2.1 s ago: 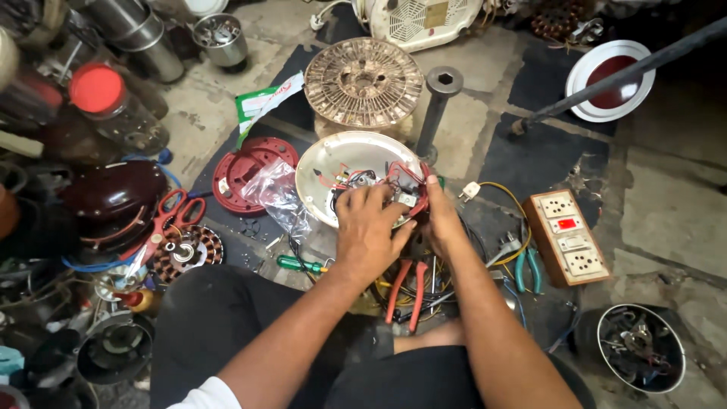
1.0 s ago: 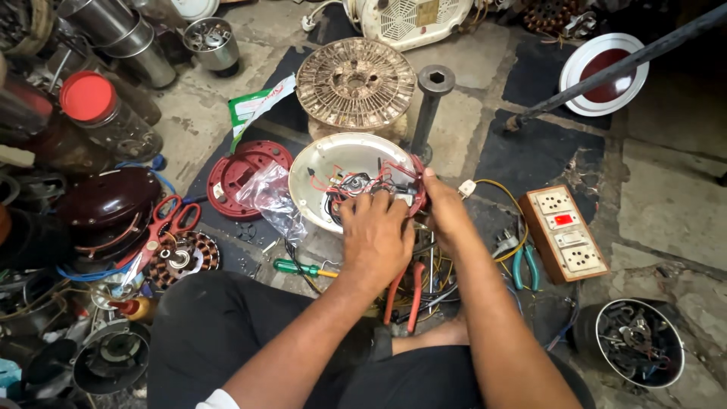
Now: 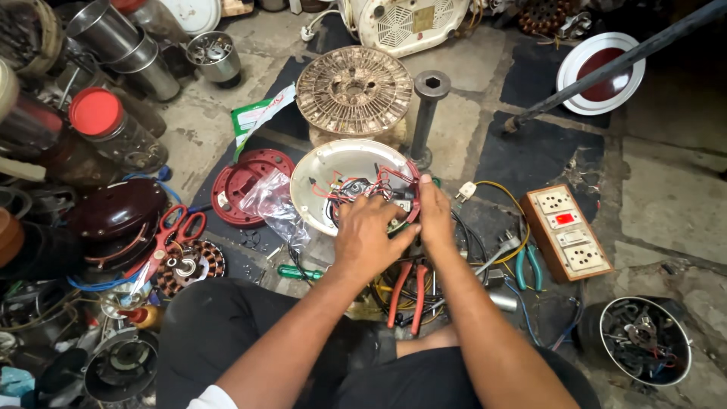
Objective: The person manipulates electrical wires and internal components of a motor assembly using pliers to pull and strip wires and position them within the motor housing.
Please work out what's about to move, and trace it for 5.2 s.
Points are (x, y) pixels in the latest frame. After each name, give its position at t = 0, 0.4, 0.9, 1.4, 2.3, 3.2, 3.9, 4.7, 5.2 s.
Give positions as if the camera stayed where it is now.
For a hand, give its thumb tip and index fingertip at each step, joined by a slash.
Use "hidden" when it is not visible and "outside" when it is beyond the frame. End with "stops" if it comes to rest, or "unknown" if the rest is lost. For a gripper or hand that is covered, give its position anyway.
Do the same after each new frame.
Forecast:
white motor housing with wiring: (353, 189) (354, 189) (352, 188) (351, 189) (384, 161) (351, 202) (342, 199) (359, 204) (354, 201)
red switch panel: (413, 195) (414, 192) (415, 189) (418, 190) (422, 178) (421, 209) (413, 207) (429, 218) (423, 213)
left hand: (412, 231)/(400, 219) (411, 220)/(401, 217) (408, 216)/(398, 213) (411, 211)/(399, 207) (484, 229)/(474, 224) (403, 240)/(397, 232) (390, 244)/(390, 238) (407, 250)/(399, 240) (400, 248)/(394, 233)
right hand: (428, 179)/(414, 196) (428, 177)/(411, 192) (427, 177)/(415, 192) (431, 179)/(413, 184) (433, 189)/(442, 178) (433, 202)/(418, 206) (426, 199)/(404, 209) (438, 209)/(421, 216) (433, 202)/(412, 211)

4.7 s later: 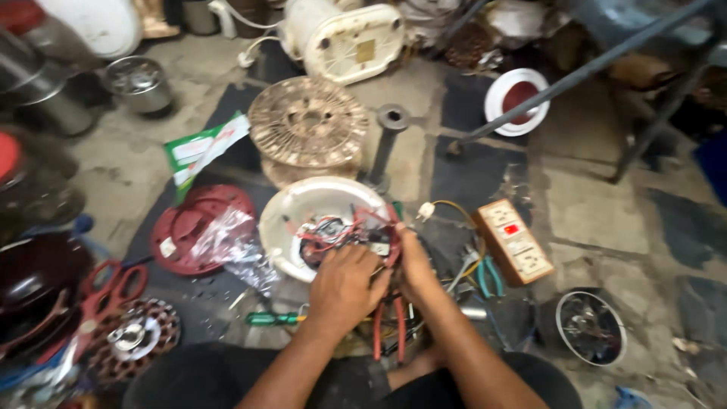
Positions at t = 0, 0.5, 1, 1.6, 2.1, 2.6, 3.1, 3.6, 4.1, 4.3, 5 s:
red switch panel: (393, 236) (389, 232) (392, 234) (395, 237) (392, 233) (394, 232) (396, 232) (405, 229) (409, 231) (403, 225) (392, 226)
left hand: (386, 273)/(377, 263) (379, 272)/(372, 258) (290, 217)/(283, 195) (276, 201)/(274, 197) (274, 203)/(273, 195) (279, 206)/(278, 198) (334, 224)/(334, 199) (360, 255)/(357, 237) (366, 258)/(362, 250) stops
right hand: (401, 227)/(384, 235) (398, 221)/(377, 231) (403, 223)/(381, 222) (402, 226)/(380, 223) (397, 222)/(374, 224) (399, 225)/(377, 234) (408, 223)/(387, 227) (419, 212)/(391, 219) (427, 201)/(388, 227) (429, 203)/(386, 220) (397, 227)/(382, 229)

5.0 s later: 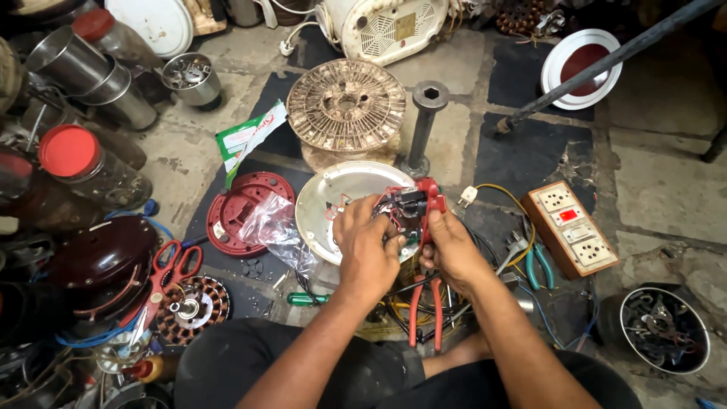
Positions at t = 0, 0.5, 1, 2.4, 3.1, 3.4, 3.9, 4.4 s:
white motor housing with wiring: (359, 214) (359, 215) (359, 209) (357, 212) (354, 229) (348, 240) (340, 236) (335, 239)
red switch panel: (429, 210) (433, 205) (432, 203) (431, 209) (420, 214) (410, 221) stops
left hand: (401, 241)/(392, 237) (392, 237)/(401, 223) (390, 234)/(400, 227) (308, 189)/(296, 171) (298, 236)/(289, 212) (291, 244)/(275, 220) (373, 270)/(350, 231) (349, 241)/(345, 229)
right hand: (434, 211)/(418, 214) (445, 202)/(429, 219) (440, 202)/(420, 215) (443, 223)/(431, 207) (423, 202)/(402, 211) (419, 218)/(409, 224) (420, 219)/(410, 221) (422, 218)/(411, 216)

